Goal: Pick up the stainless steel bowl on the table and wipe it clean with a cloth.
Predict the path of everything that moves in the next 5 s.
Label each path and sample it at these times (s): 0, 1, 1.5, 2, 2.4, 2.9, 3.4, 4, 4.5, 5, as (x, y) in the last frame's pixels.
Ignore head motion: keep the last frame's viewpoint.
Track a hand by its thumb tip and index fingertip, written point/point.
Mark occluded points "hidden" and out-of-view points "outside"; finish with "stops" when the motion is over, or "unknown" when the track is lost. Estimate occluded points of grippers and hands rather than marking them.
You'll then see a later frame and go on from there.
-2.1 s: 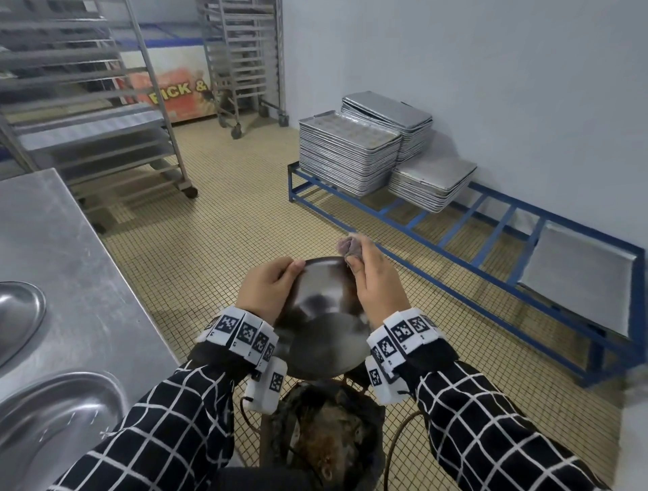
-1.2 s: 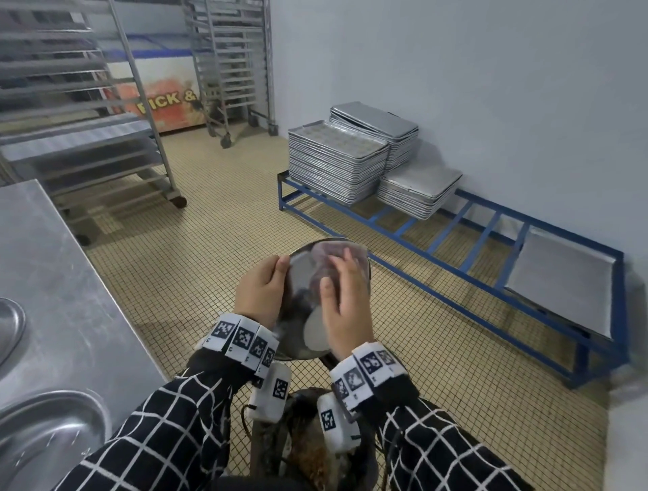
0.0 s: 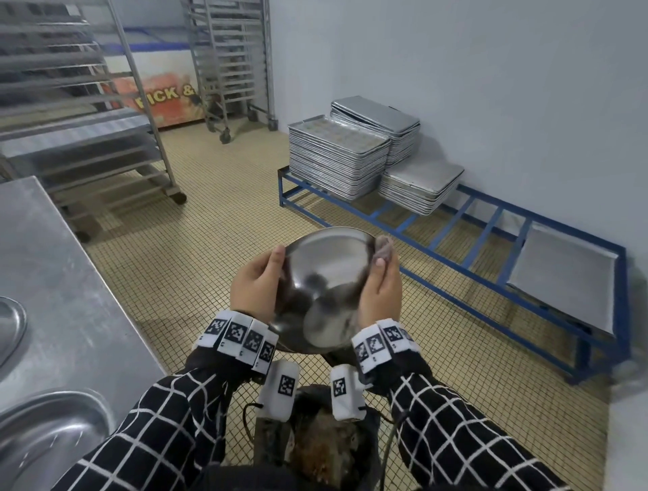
stainless steel bowl with sticker: (324, 290) (327, 320) (318, 312) (321, 297) (325, 287) (320, 283) (321, 288) (322, 319) (318, 298) (315, 288)
small grey-pink cloth: (383, 249) (339, 259) (336, 256) (349, 260) (378, 270) (366, 234) (395, 275) (335, 263) (344, 238) (342, 240)
left hand: (280, 246)/(292, 275) (309, 269)/(311, 273) (297, 258)/(300, 278) (290, 252)/(297, 276) (286, 246)/(298, 264) (292, 243)/(304, 264) (260, 251)/(276, 266) (306, 277)/(304, 281) (287, 260)/(290, 282) (281, 252)/(289, 272)
right hand: (381, 263)/(383, 250) (339, 267)/(345, 259) (321, 289)/(326, 264) (338, 278)/(342, 257) (379, 274)/(384, 253) (344, 257)/(352, 226) (394, 271)/(384, 272) (335, 267)/(333, 260) (328, 274)/(332, 245) (326, 271)/(330, 241)

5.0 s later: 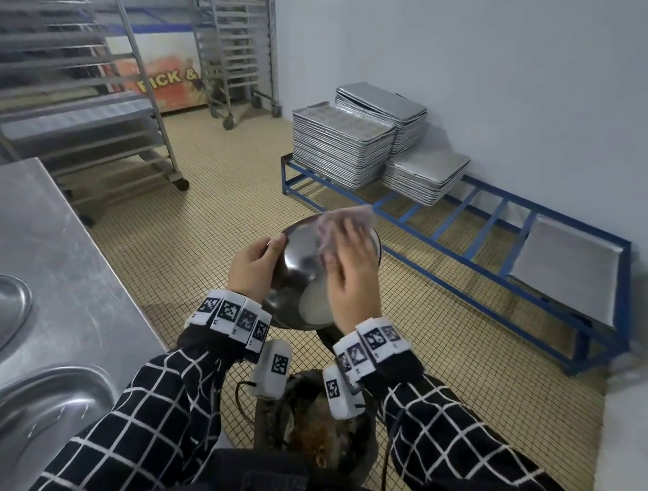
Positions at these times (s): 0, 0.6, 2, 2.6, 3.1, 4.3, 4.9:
stainless steel bowl with sticker: (316, 271) (331, 281) (318, 241) (343, 233) (350, 230) (332, 202) (334, 232)
small grey-pink cloth: (344, 223) (380, 292) (383, 257) (312, 279) (361, 215) (318, 265) (403, 226)
left hand: (283, 234)/(290, 255) (277, 240)/(283, 277) (281, 250)/(283, 240) (295, 241)/(299, 232) (307, 239)/(302, 220) (292, 224)/(272, 200) (292, 237)/(300, 242)
right hand: (327, 254)/(332, 224) (391, 257)/(375, 265) (389, 254)/(386, 239) (323, 289)/(313, 276) (363, 229)/(363, 211) (313, 288)/(307, 260) (392, 239)/(410, 221)

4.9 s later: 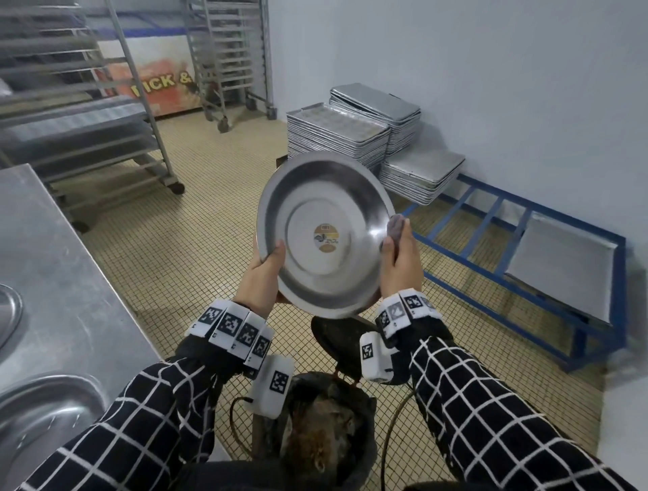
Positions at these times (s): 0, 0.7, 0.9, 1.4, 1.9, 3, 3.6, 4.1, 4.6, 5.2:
stainless steel bowl with sticker: (326, 234) (308, 207) (288, 210) (308, 225) (310, 206) (310, 210) (309, 230) (307, 226) (306, 222) (317, 229)
small grey-pink cloth: (395, 227) (385, 253) (373, 252) (292, 278) (306, 265) (389, 244) (293, 283) (326, 261) (371, 244) (396, 245)
left hand: (282, 240)/(291, 245) (289, 263)/(279, 246) (263, 259)/(257, 247) (265, 240)/(265, 221) (264, 220)/(266, 207) (293, 261)/(283, 250) (271, 254)/(269, 248) (268, 240)/(268, 227) (266, 240)/(266, 231) (279, 252)/(259, 231)
right hand: (384, 239)/(402, 221) (365, 245)/(371, 243) (364, 247)/(360, 244) (280, 309)/(284, 270) (300, 286)/(298, 261) (370, 238)/(378, 235) (284, 290)/(287, 275) (303, 283)/(310, 260) (356, 265)/(366, 239) (374, 248)/(385, 238)

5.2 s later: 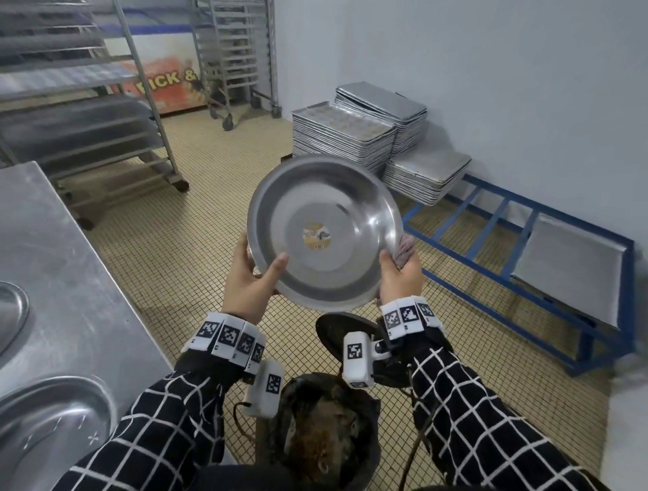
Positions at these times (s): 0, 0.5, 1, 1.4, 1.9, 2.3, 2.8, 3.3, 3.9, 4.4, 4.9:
stainless steel bowl with sticker: (325, 232) (300, 203) (326, 233) (319, 223) (327, 226) (330, 259) (319, 214) (313, 232) (320, 231) (318, 221) (331, 255)
small grey-pink cloth: (405, 248) (379, 254) (309, 270) (312, 270) (390, 236) (413, 239) (401, 253) (356, 263) (363, 261) (358, 271) (410, 258)
left hand: (287, 255)/(267, 233) (275, 250)/(264, 224) (274, 229)/(284, 232) (275, 223)/(281, 224) (278, 221)/(286, 219) (274, 237)/(282, 246) (299, 263)/(292, 251) (273, 243)/(274, 235) (273, 236)/(277, 225) (268, 231)/(269, 220) (282, 254)/(284, 253)
right hand: (383, 251)/(394, 241) (369, 253)/(363, 269) (296, 304)/(295, 272) (304, 297)/(300, 273) (371, 263)/(378, 237) (394, 244)/(403, 229) (385, 247)/(393, 238) (337, 269)/(337, 256) (332, 291)/(337, 266) (338, 301)/(344, 271) (390, 260)/(404, 245)

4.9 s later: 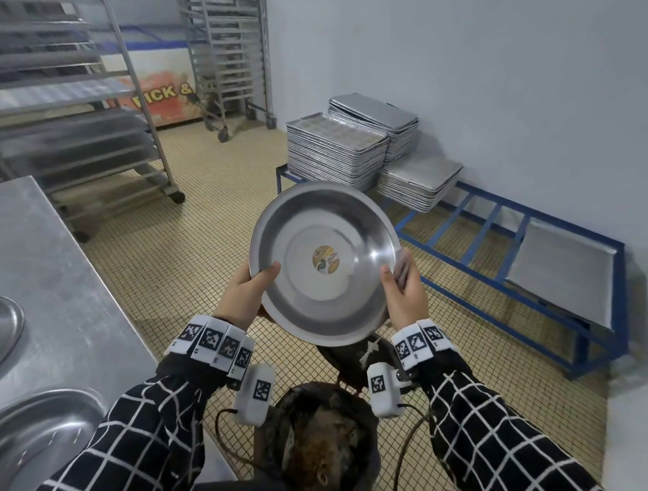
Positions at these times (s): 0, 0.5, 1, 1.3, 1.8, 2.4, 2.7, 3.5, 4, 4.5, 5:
stainless steel bowl with sticker: (325, 263) (311, 225) (293, 243) (301, 245) (300, 237) (316, 267) (321, 265) (326, 241) (319, 265) (322, 241) (308, 275)
small grey-pink cloth: (402, 264) (389, 266) (324, 279) (310, 280) (307, 286) (387, 255) (400, 268) (407, 260) (407, 250) (395, 273) (395, 261)
left hand: (276, 263)/(278, 262) (296, 274)/(286, 256) (262, 271)/(262, 263) (258, 266)/(257, 253) (261, 262)/(256, 245) (266, 278)/(266, 270) (269, 275)/(269, 269) (273, 254)/(277, 260) (258, 255)/(278, 261) (290, 271)/(299, 275) (244, 261)/(266, 270)
right hand: (383, 267)/(396, 252) (370, 261)/(381, 254) (302, 294)/(309, 272) (305, 309)/(303, 285) (305, 312)/(299, 291) (380, 263)/(390, 244) (387, 264)/(390, 268) (394, 255)/(397, 258) (393, 251)/(394, 252) (379, 264)/(386, 266) (383, 258)/(384, 258)

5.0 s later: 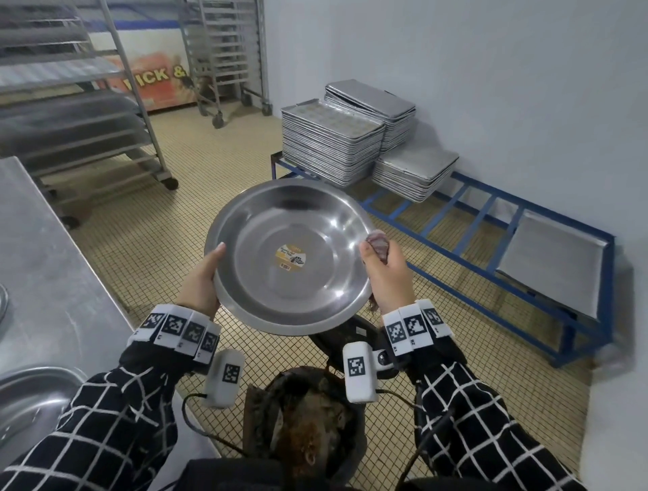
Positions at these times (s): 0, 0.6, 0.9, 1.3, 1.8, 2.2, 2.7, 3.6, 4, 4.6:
stainless steel bowl with sticker: (291, 256) (295, 210) (275, 240) (283, 215) (279, 240) (289, 210) (280, 245) (219, 267) (34, 344) outside
small grey-pink cloth: (378, 244) (377, 232) (360, 238) (351, 250) (361, 232) (357, 238) (362, 234) (319, 260) (180, 324) outside
left hand: (226, 241)/(248, 251) (248, 232)/(261, 232) (213, 232)/(225, 240) (269, 258)/(274, 255) (220, 237)/(237, 243) (270, 246)/(273, 246) (217, 239)/(231, 244) (133, 257)/(160, 258) outside unknown
right hand: (365, 240)/(367, 241) (356, 230)/(362, 230) (343, 236)/(348, 234) (333, 245)/(344, 243) (344, 233)/(351, 232) (341, 234)/(352, 232) (347, 242)/(353, 237) (291, 266)/(302, 257) (148, 340)/(176, 319) outside

